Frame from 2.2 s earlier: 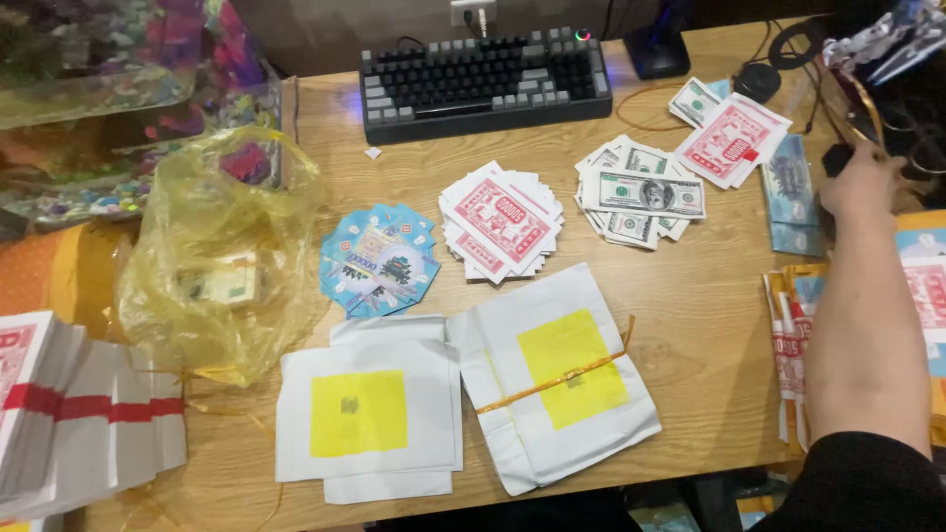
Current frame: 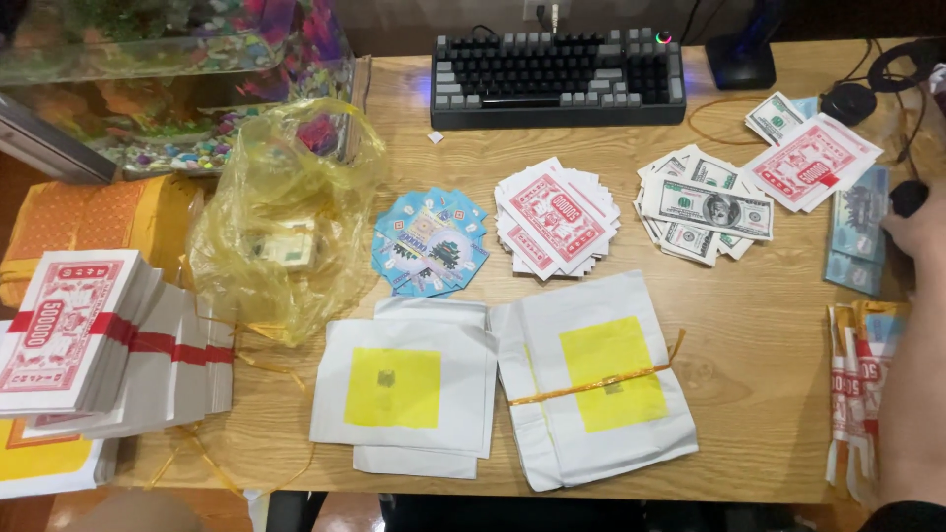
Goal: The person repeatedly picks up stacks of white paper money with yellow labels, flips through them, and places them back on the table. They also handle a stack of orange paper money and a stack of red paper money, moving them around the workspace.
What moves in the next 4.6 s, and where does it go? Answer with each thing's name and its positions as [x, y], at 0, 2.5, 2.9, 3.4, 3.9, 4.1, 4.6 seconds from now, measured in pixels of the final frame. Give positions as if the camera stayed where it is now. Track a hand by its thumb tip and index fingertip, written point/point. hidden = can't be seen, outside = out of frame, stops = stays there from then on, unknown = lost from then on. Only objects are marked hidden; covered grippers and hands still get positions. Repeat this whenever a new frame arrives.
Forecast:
ribbon-tied bundle of white joss paper with yellow squares: [594, 381] [594, 381] [601, 371] [616, 365] [628, 405] stops
right hand: [876, 213]/[920, 177] [843, 444]/[825, 384] [672, 360]/[690, 341] [651, 359]/[674, 364] [536, 439]/[532, 383] [489, 435]/[496, 386] [490, 432]/[496, 380]

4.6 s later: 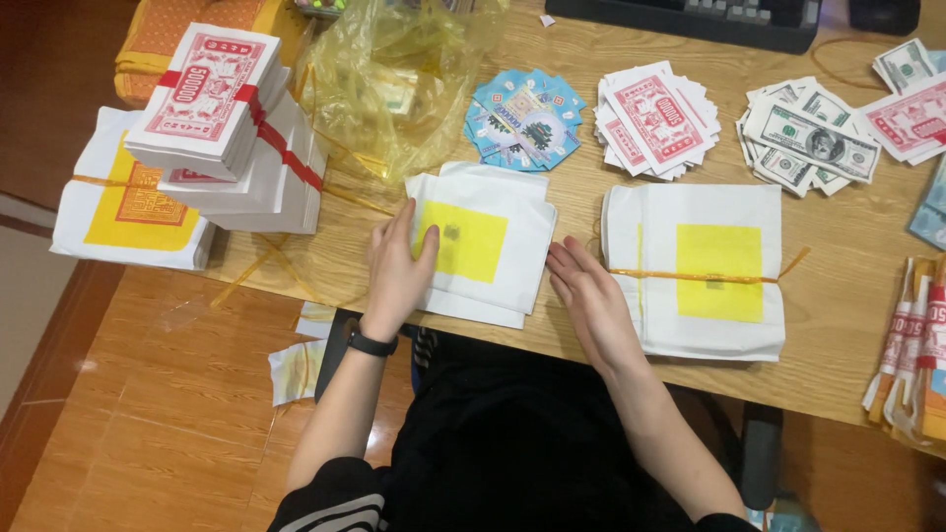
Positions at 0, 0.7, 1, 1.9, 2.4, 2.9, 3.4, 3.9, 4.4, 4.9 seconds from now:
ribbon-tied bundle of white joss paper with yellow squares: [695, 272] [695, 272] [695, 272] [701, 271] [700, 269] [702, 267] [706, 262] [706, 270] [722, 282] [711, 271]
sheaf of white joss paper with yellow square: hidden hidden hidden hidden hidden hidden [729, 261] [719, 280] [713, 315] [727, 316]
left hand: [435, 231]/[413, 202] [476, 279]/[470, 237] [485, 290]/[482, 253] [495, 267]/[505, 229] [645, 314]/[648, 279] [662, 267]/[676, 294] [660, 247]/[683, 288] [688, 283]/[683, 274] [696, 273]/[682, 269] [735, 299]/[722, 289]
right hand: [562, 272]/[569, 240] [549, 245]/[566, 204] [562, 244]/[564, 215] [640, 267]/[643, 238] [752, 285]/[761, 251] [755, 282]/[759, 249] [750, 331]/[739, 285] [730, 356]/[705, 332] [710, 380]/[685, 355] [752, 378]/[722, 335]

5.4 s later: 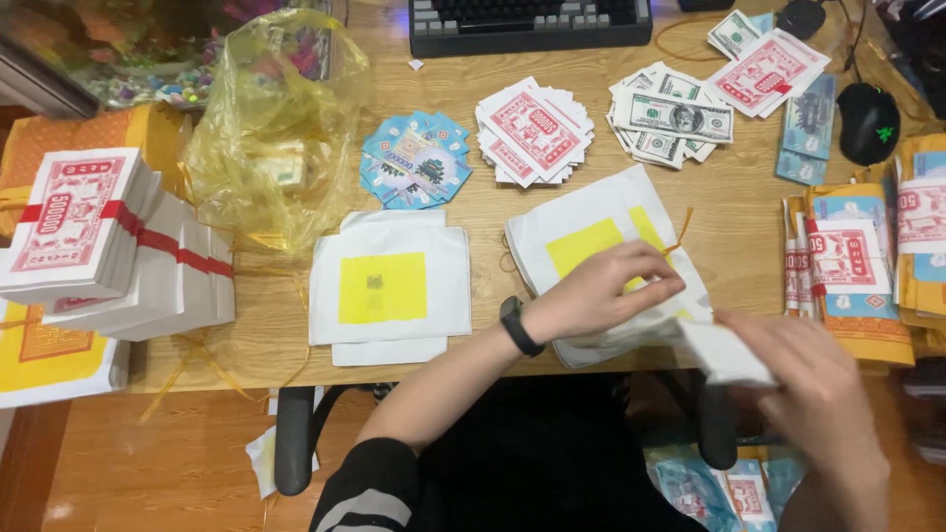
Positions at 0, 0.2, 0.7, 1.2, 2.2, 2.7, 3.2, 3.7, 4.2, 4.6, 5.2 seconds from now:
sheaf of white joss paper with yellow square: [687, 337] [689, 304] [588, 244] [580, 232] [566, 234] [565, 234] [562, 235] [562, 232] [585, 221] [584, 224] [484, 351]
thin sheaf of white joss paper with yellow square: hidden hidden hidden hidden hidden hidden hidden [535, 248] [383, 265] [385, 285] [377, 276]
left hand: [666, 282]/[675, 285] [656, 330]/[669, 289] [542, 240]/[544, 236] [576, 250]/[563, 200] [570, 276]/[548, 194] [566, 274]/[547, 193] [563, 274]/[544, 196] [556, 258]/[538, 190] [343, 250]/[345, 215] [342, 271]/[350, 240] [451, 312]/[446, 254]
right hand: [731, 370]/[720, 323] [749, 304]/[727, 272] [654, 252]/[654, 231] [581, 233]/[586, 201] [582, 236]/[572, 191] [581, 237]/[574, 194] [568, 232]/[569, 195] [561, 240]/[568, 200] [640, 221]/[651, 185] [632, 219]/[641, 183] [518, 321]/[480, 304]

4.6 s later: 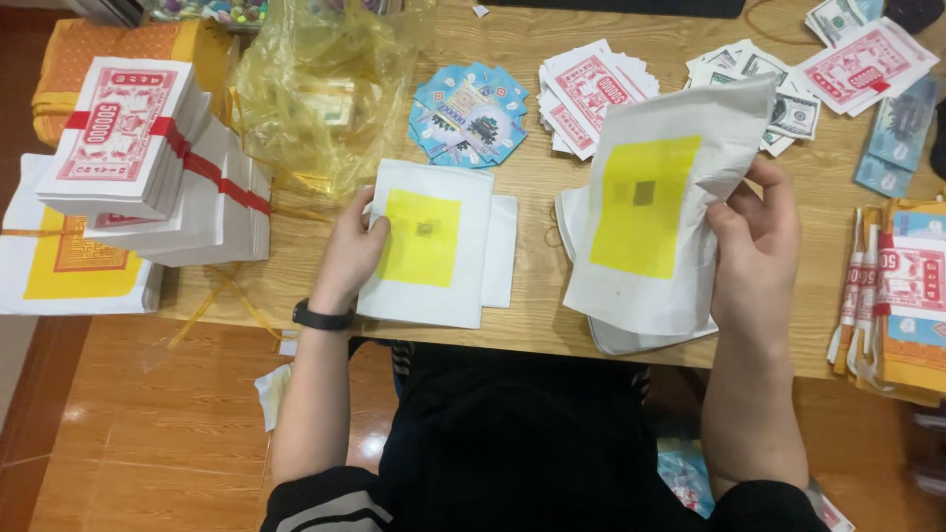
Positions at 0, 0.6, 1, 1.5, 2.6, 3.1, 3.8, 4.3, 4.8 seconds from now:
ribbon-tied bundle of white joss paper with yellow squares: [636, 334] [636, 334] [636, 334] [636, 334] [656, 249] [662, 252] [666, 249] stops
sheaf of white joss paper with yellow square: [658, 204] [531, 323] [449, 251] [423, 246] stops
left hand: [381, 221]/[392, 190] [499, 279]/[501, 216] [380, 201]/[379, 195] [364, 207]/[357, 203] [481, 246]/[482, 234] [643, 327]/[650, 297] [661, 252]/[660, 247] [652, 241]/[653, 236] [655, 244]/[655, 237]
right hand: [711, 205]/[729, 166] [567, 297]/[529, 274] [536, 231]/[541, 194] [503, 211]/[503, 172] [663, 248]/[674, 221] [714, 274]/[735, 249] [741, 267]/[747, 247] [701, 261]/[716, 257] [696, 258]/[712, 260]

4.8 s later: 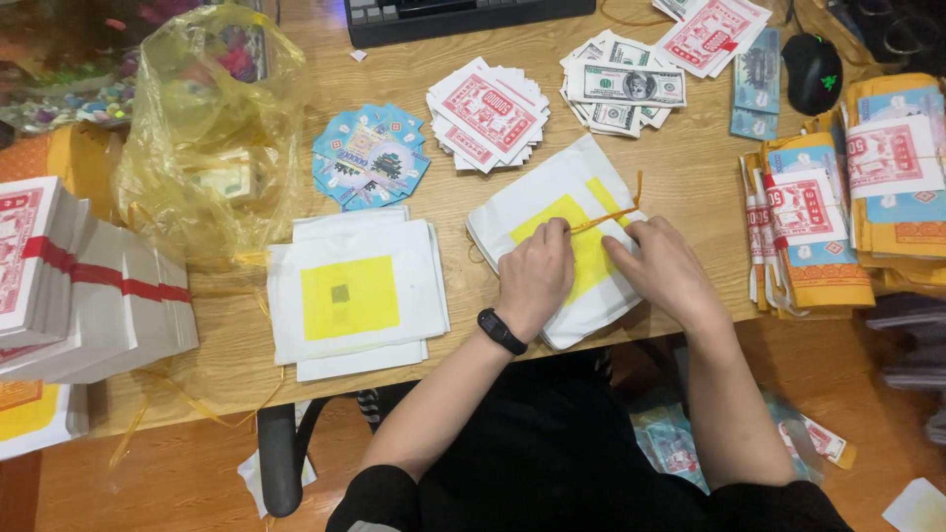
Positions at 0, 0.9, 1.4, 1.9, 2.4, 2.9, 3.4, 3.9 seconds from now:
ribbon-tied bundle of white joss paper with yellow squares: [565, 239] [588, 241] stops
sheaf of white joss paper with yellow square: [569, 254] [613, 287] [584, 252] [549, 220] [552, 254] [551, 259] [549, 260] [527, 267]
left hand: [564, 238]/[563, 233] [621, 343]/[626, 325] [543, 272]/[537, 242] [564, 275]/[542, 197] [551, 272]/[520, 190] [546, 271]/[516, 190] [541, 272]/[512, 193] [448, 256]/[451, 223]
right hand: [606, 241]/[624, 238] [661, 260]/[638, 241] [623, 246]/[627, 240] [542, 258]/[547, 207] [550, 239]/[544, 199] [541, 241]/[536, 193] [544, 240]/[537, 196] [585, 222]/[589, 189]

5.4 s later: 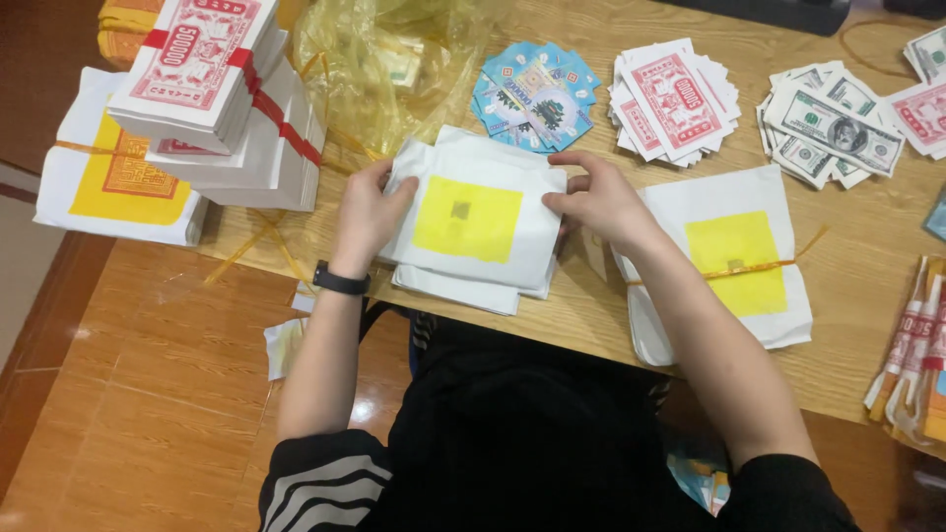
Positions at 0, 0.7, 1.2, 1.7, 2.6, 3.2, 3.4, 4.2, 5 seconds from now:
left hand: [418, 181]/[406, 165] [585, 194]/[574, 200] [474, 454]/[462, 405] [430, 327]/[378, 320] [596, 242]/[604, 209] [686, 348]/[674, 343] [689, 322]/[687, 322] [734, 286]/[730, 283] [691, 231]/[682, 232]
right hand: [549, 203]/[553, 162] [639, 173]/[636, 136] outside [904, 100]/[902, 77] outside [774, 300]/[774, 285] [770, 317]/[770, 290] [773, 338]/[781, 296] [820, 306]/[814, 304]

